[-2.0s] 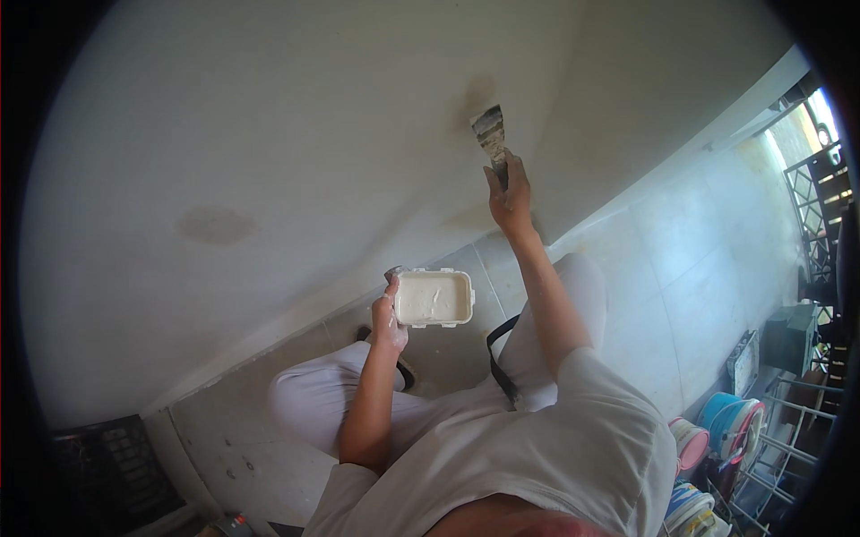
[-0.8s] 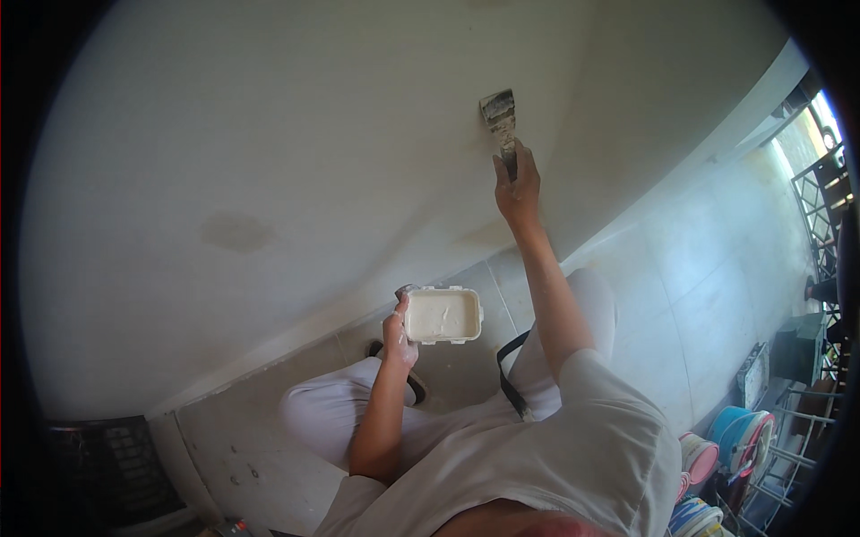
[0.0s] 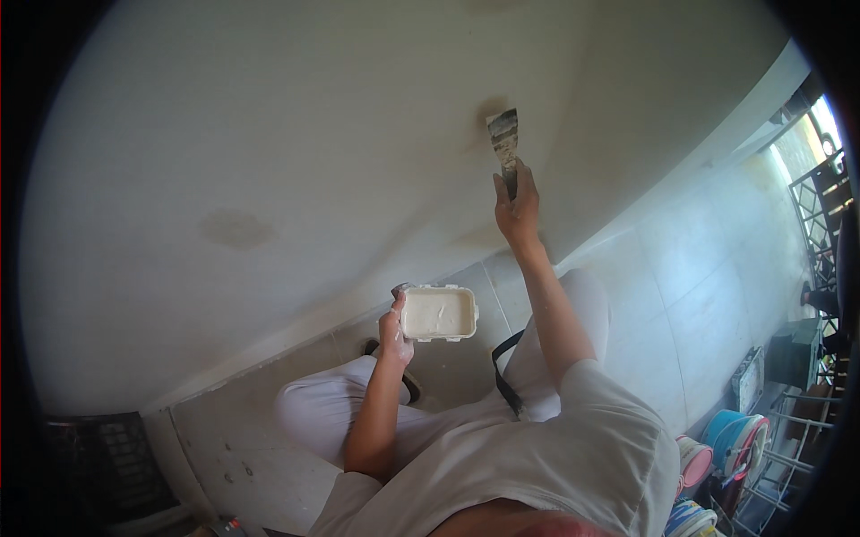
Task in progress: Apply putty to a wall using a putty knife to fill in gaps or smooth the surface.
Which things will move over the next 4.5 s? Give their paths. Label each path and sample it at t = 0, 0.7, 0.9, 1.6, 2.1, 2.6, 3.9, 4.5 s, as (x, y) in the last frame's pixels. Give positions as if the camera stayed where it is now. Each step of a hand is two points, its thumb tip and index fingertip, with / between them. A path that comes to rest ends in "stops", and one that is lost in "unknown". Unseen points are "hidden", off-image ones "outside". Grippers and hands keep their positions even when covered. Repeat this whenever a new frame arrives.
metal putty knife with gray handle: (507, 152) (509, 166) (506, 156) (530, 170) (533, 159) (537, 140) (517, 90) (515, 72)
right hand: (498, 178)/(513, 160) (497, 188)/(513, 170) (495, 181)/(511, 162) (542, 187)/(534, 171) (548, 175)/(539, 157) (527, 156)/(533, 151) (516, 65)/(518, 76) (515, 40)/(521, 54)

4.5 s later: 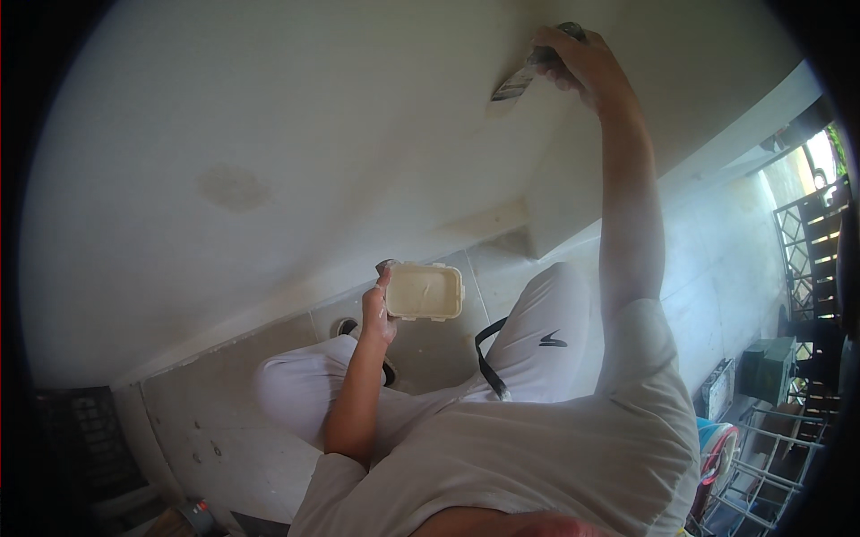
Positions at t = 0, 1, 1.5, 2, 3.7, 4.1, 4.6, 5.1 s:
metal putty knife with gray handle: (532, 64) (540, 112) (553, 134) (550, 119) (541, 86) (539, 67) (550, 102) (550, 94)
right hand: (537, 35)/(540, 49) (540, 113)/(539, 118) (555, 151)/(553, 144) (565, 121)/(558, 122) (552, 67)/(548, 78) (539, 39)/(544, 57) (562, 86)/(558, 100) (554, 91)/(552, 101)

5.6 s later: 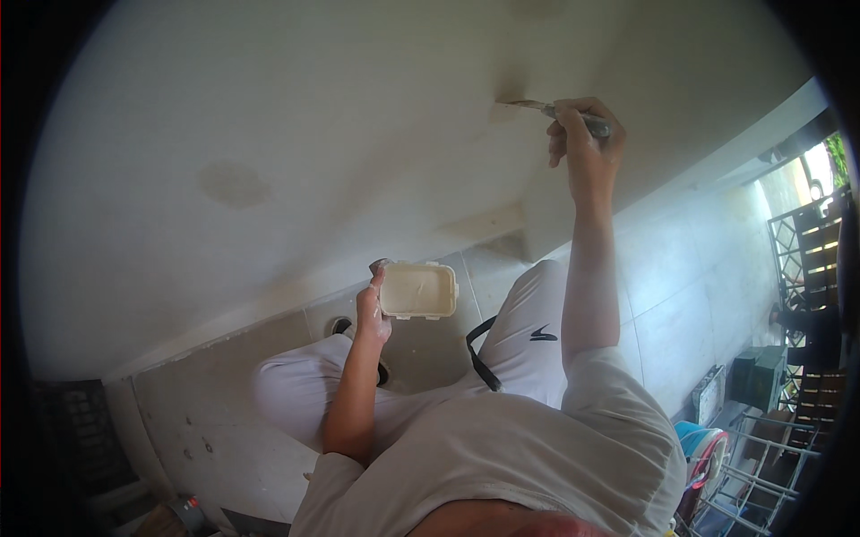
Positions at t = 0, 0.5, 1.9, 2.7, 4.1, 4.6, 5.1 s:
metal putty knife with gray handle: (552, 111) (544, 132) (539, 117) (544, 119) (568, 107) (548, 97) (544, 139)
right hand: (565, 111)/(558, 114) (554, 133)/(549, 136) (546, 110)/(545, 119) (560, 110)/(555, 119) (587, 87)/(586, 102) (557, 85)/(561, 97) (552, 129)/(558, 141)

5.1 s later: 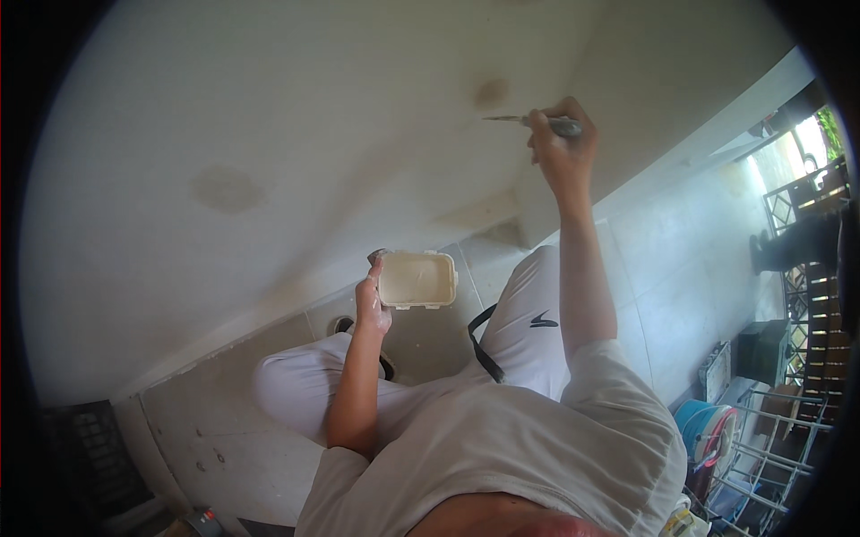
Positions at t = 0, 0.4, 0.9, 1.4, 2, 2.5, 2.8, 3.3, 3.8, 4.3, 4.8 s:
metal putty knife with gray handle: (529, 121) (549, 101) (526, 159) (544, 173) (467, 132) (454, 126) (452, 125) (448, 132) (478, 144) (485, 132) (484, 133)
right hand: (536, 111)/(543, 122) (556, 95)/(561, 108) (523, 187)/(536, 170) (508, 204)/(519, 199) (420, 169)/(433, 153) (405, 167)/(417, 139) (401, 162)/(414, 138) (388, 157)/(415, 143) (453, 169)/(482, 153) (464, 154)/(477, 141) (467, 155)/(478, 147)

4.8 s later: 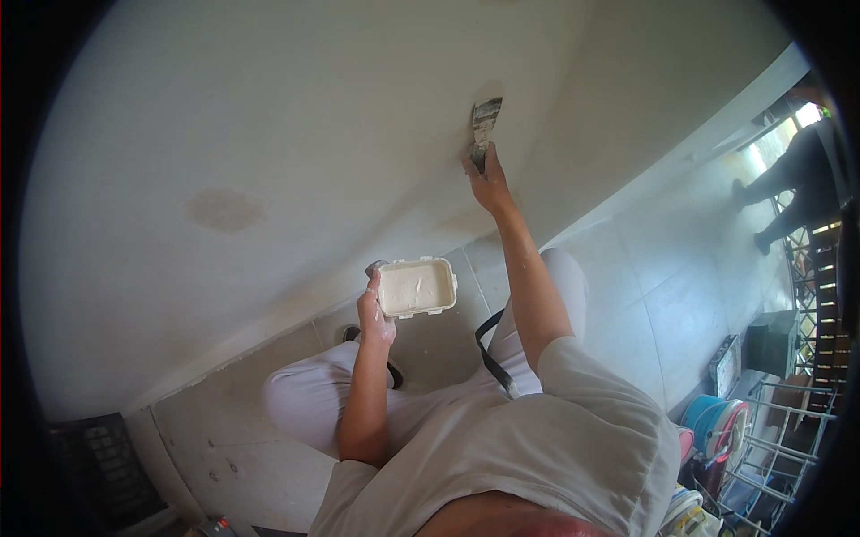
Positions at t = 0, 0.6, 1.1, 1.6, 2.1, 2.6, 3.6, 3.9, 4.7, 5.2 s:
metal putty knife with gray handle: (481, 137) (478, 134) (480, 136) (486, 142) (495, 154) (491, 132) (484, 157) (485, 139) (466, 161) (487, 152)
right hand: (465, 161)/(476, 152) (463, 159)/(475, 154) (466, 159)/(477, 156) (471, 163)/(483, 159) (477, 174)/(489, 170) (472, 157)/(484, 153) (470, 178)/(482, 175) (465, 168)/(479, 166) (447, 180)/(449, 185) (466, 171)/(471, 176)

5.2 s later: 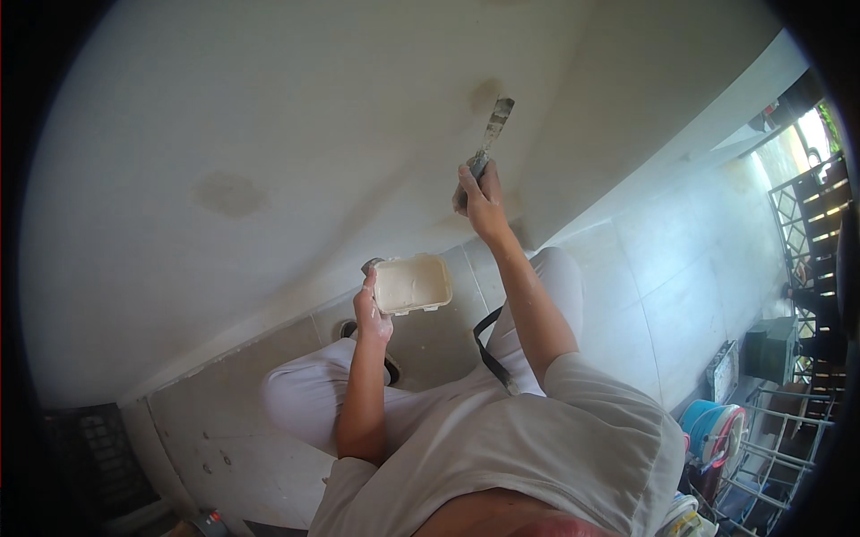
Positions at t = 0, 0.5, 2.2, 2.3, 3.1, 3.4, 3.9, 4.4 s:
metal putty knife with gray handle: (485, 149) (504, 173) (395, 265) (396, 266) (448, 338) (435, 315) (386, 213) (364, 187)
white rectangular putty container: (413, 285) (399, 275) (356, 377) (357, 375) (369, 361) (364, 352) (341, 365) (334, 383)
left hand: (368, 270)/(383, 266) (354, 275)/(369, 267) (314, 398)/(322, 374) (312, 395)/(320, 372) (330, 372)/(344, 355) (323, 367)/(336, 348) (307, 383)/(317, 364) (302, 401)/(308, 383)
right hand: (464, 167)/(469, 172) (497, 191)/(485, 187) (413, 288)/(416, 269) (412, 289)/(416, 269) (459, 355)/(464, 330) (448, 325)/(459, 314) (398, 216)/(401, 207) (370, 185)/(375, 177)

